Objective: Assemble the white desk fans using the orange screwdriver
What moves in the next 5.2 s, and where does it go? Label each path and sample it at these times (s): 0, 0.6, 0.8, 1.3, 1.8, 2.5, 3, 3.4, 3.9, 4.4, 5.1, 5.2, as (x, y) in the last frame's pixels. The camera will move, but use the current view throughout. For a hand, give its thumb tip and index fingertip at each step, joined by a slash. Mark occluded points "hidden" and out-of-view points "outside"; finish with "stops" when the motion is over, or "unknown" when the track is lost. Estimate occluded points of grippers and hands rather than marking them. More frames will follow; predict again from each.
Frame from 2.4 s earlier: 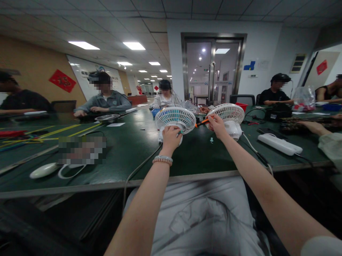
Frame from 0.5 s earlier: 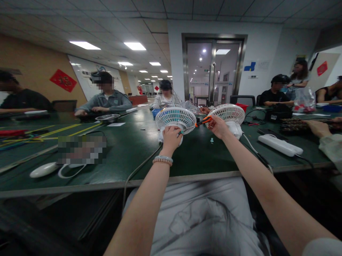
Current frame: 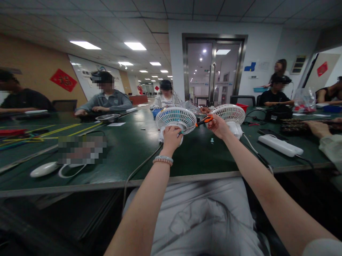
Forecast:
right hand: (213, 116)/(209, 115) (213, 117)/(209, 115) (212, 117)/(211, 116) (210, 119)/(209, 117) (213, 117)/(209, 115) (212, 117)/(213, 120) (213, 116)/(209, 117) (214, 118)/(210, 116) (212, 116)/(211, 120) stops

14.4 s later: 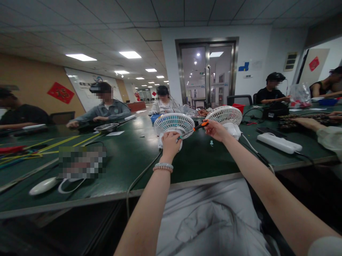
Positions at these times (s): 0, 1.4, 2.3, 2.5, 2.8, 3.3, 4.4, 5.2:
right hand: (208, 121)/(206, 122) (206, 121)/(207, 129) (205, 122)/(207, 125) unknown

